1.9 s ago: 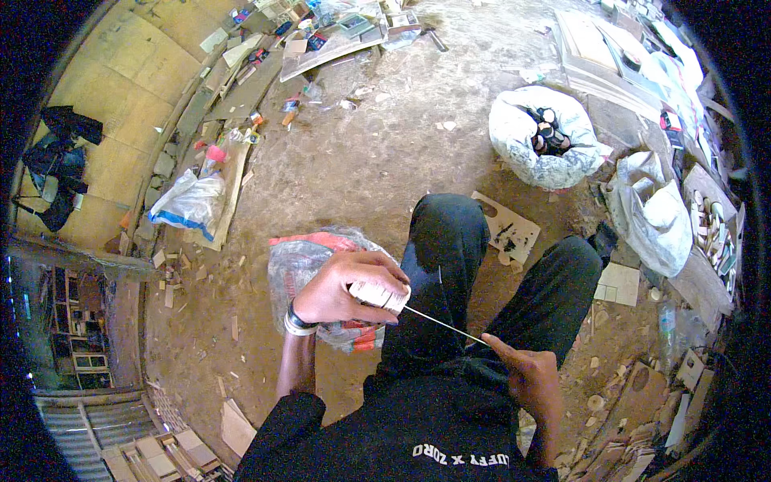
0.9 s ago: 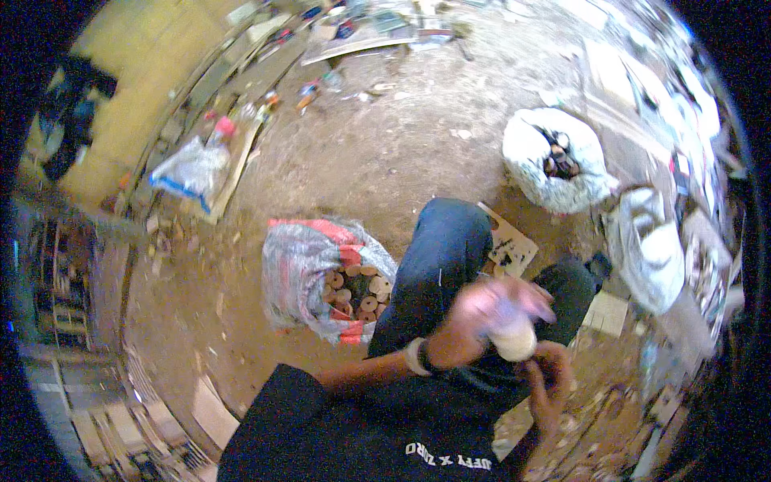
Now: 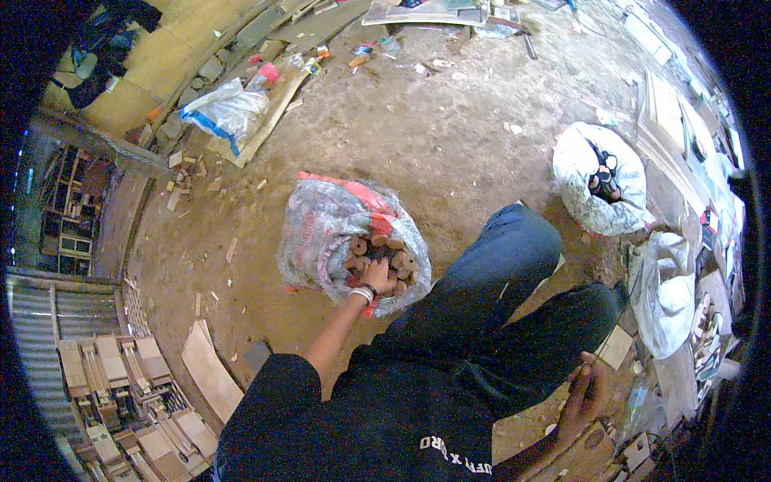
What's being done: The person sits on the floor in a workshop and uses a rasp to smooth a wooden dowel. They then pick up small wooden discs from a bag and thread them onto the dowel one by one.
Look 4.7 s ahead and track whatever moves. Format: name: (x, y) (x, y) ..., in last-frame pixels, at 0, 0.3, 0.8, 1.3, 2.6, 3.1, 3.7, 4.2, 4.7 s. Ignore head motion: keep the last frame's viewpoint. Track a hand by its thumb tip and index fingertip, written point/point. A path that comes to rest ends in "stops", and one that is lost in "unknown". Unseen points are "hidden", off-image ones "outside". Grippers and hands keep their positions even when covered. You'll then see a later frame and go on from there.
thin metal rod: hidden hidden (589, 304) (582, 300) (596, 321) (589, 313) (568, 321) (474, 309) (478, 329)
stack of wooden discs: hidden hidden hidden hidden (388, 255) (387, 261) (388, 250) (434, 261) (457, 289)
left hand: (394, 281)/(386, 260) (388, 295)/(386, 272) (370, 257)/(367, 244) (395, 298)/(395, 272) (399, 261)/(390, 249) (388, 280)/(394, 262) (395, 255)/(388, 241) (429, 281)/(448, 238) (443, 318)/(482, 286)
right hand: (587, 368)/(584, 357) (584, 360)/(581, 349) (570, 354)/(568, 345) (566, 354)/(564, 344) (575, 364)/(573, 354) (569, 363)/(569, 355) (567, 369)/(566, 357) (510, 378)/(500, 341) (507, 385)/(499, 348)

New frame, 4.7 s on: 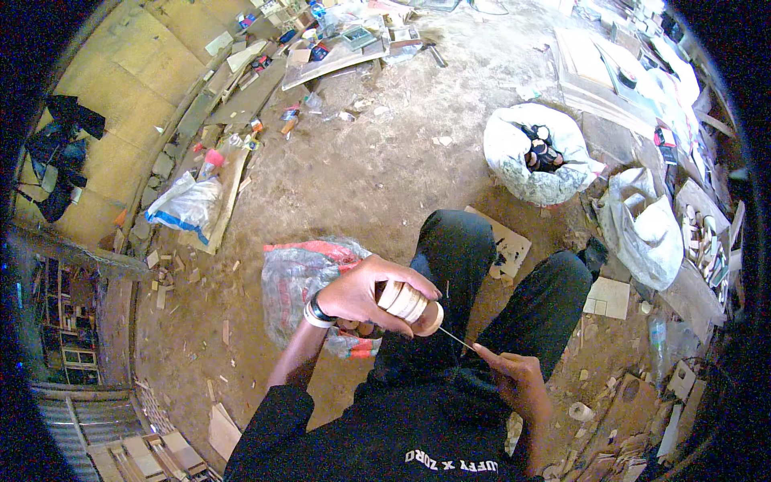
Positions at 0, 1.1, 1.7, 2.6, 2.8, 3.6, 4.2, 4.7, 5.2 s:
thin metal rod: (453, 336) (471, 343) (455, 328) (535, 332) (559, 313) (518, 323) (517, 309) (513, 304) (508, 300)
stack of wooden discs: (410, 307) (432, 315) (438, 312) hidden hidden hidden hidden hidden hidden
left hand: (407, 336)/(431, 298) (404, 350)/(455, 265) (406, 353)/(462, 275) (543, 365)/(564, 333) (453, 311)/(457, 278) (361, 316)/(351, 299) (356, 296)/(340, 288) (362, 319)/(355, 298) (358, 329)/(356, 316)
right hand: (501, 377)/(476, 346) (506, 377)/(487, 348) (510, 376)/(491, 349) (551, 376)/(552, 362) (546, 360)/(548, 352) (528, 369)/(527, 359) (534, 359)/(531, 349) stops

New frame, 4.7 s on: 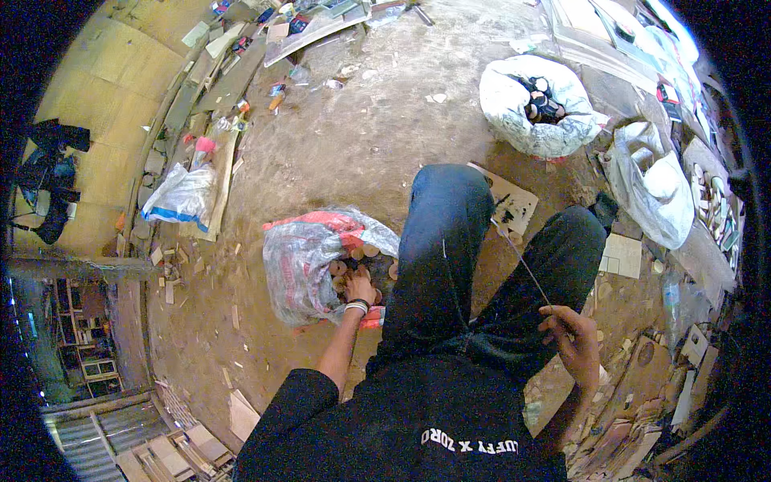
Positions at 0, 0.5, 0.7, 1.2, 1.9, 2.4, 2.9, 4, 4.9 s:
thin metal rod: (524, 264) (519, 260) (513, 264) (510, 260) (517, 266) (517, 259) (513, 259) (515, 266) (457, 302)
stack of wooden discs: hidden hidden hidden hidden hidden (340, 294) (343, 289) (370, 289) (400, 270)
left hand: (369, 288)/(361, 267) (367, 299)/(363, 286) (366, 298)/(362, 288) (360, 302)/(357, 283) (355, 300)/(352, 283) (345, 296)/(330, 278) (351, 297)/(336, 282) (376, 296)/(365, 277) (407, 303)/(412, 248)
right hand: (550, 320)/(545, 311) (550, 316)/(541, 309) (549, 319)/(542, 313) (549, 318)/(541, 311) (549, 318)/(542, 311) (549, 314)/(542, 308) (549, 315)/(542, 309) (547, 322)/(545, 308) (524, 348)/(491, 314)

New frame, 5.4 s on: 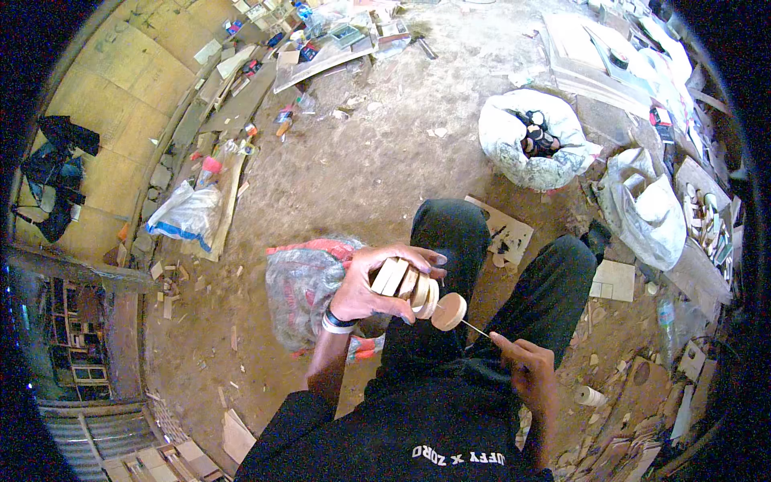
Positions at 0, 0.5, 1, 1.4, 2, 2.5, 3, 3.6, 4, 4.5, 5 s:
thin metal rod: (470, 325) (467, 314) (461, 314) (456, 306) (466, 308) (463, 298) (513, 294) (577, 286) (560, 280) (577, 294) (572, 286)
stack of wooden discs: (410, 288) (422, 284) (431, 292) (463, 310) (472, 314) (481, 318) (570, 353) hidden hidden hidden hidden
gray and red plastic sack: (314, 295) (314, 295) (314, 295) (314, 295) (314, 295) (314, 295) (314, 295) (331, 295) (331, 289) stops
left hand: (412, 324)/(427, 267) (420, 323)/(433, 259) (414, 322)/(455, 252) (394, 246)/(436, 238) (376, 244)/(416, 245) (383, 242)/(428, 252) (571, 346)/(598, 317) (360, 271)/(363, 276) (338, 266)/(335, 268) (372, 277)/(359, 261) (349, 293)/(346, 284)
right hand: (518, 365)/(494, 332) (525, 364)/(501, 333) (523, 366)/(500, 338) (525, 366)/(503, 340) (522, 358)/(506, 342) (529, 361)/(511, 343) (587, 358)/(607, 323) (572, 331)/(567, 324) (562, 323)/(557, 318) (570, 330)/(565, 324) (570, 327)/(565, 322)

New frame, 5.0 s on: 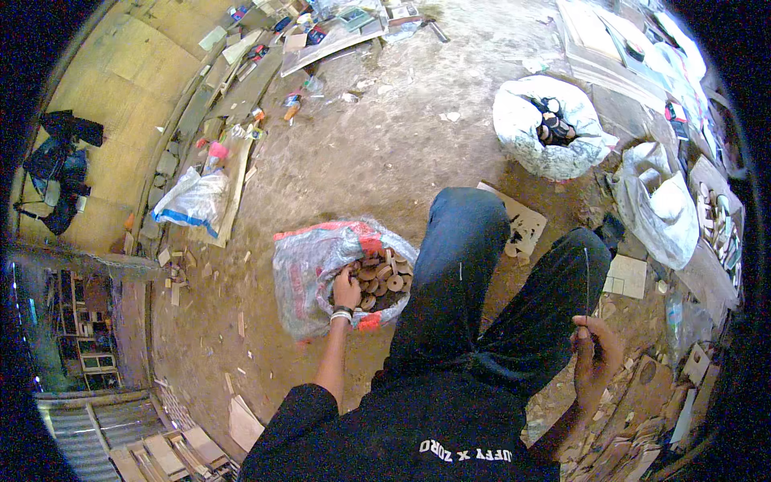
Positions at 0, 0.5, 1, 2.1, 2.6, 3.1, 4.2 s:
thin metal rod: (588, 283) (582, 289) (568, 282) (580, 283) (575, 285) (559, 287) (464, 299)
stack of wooden discs: hidden hidden hidden (390, 279) (388, 265) (382, 270) (398, 264)
left hand: (358, 279)/(355, 270) (370, 290)/(365, 275) (369, 285)/(360, 268) (398, 284)/(387, 266) (400, 288)/(394, 274) (391, 268)/(383, 255) (407, 296)/(419, 247)
right hand: (583, 326)/(579, 320) (578, 329)/(574, 322) (573, 325)/(569, 318) (577, 328)/(573, 323) (573, 328)/(570, 323) (567, 335)/(565, 318) (514, 363)/(498, 323)

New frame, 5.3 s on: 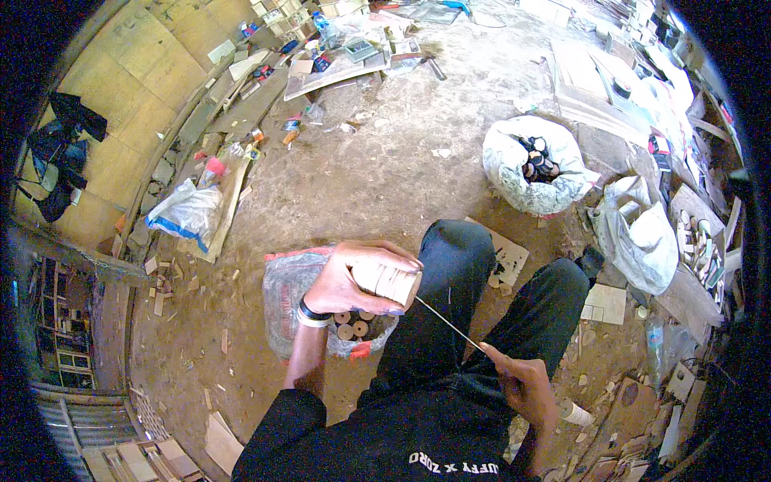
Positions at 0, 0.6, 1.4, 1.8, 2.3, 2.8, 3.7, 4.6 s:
thin metal rod: (448, 324) (450, 324) (465, 345) (477, 283) (561, 345) hidden hidden hidden
stack of wooden discs: (387, 280) (390, 285) (440, 330) (510, 326) hidden hidden hidden hidden
long strung column of wooden discs: (575, 413) (575, 413) (575, 413) (575, 413) (575, 413) (575, 413) (696, 345) (648, 232)
left hand: (398, 311)/(412, 271) (403, 318)/(416, 278) (439, 356)/(469, 327) (495, 300)/(511, 294) (569, 332)/(562, 334) (354, 239)/(374, 237) (329, 237)/(344, 244) (409, 204)/(422, 210)
right hand: (504, 379)/(485, 343) (506, 382)/(486, 344) (502, 384)/(476, 348) (518, 357)/(511, 346) (560, 374)/(562, 349) (607, 356)/(609, 341) unknown

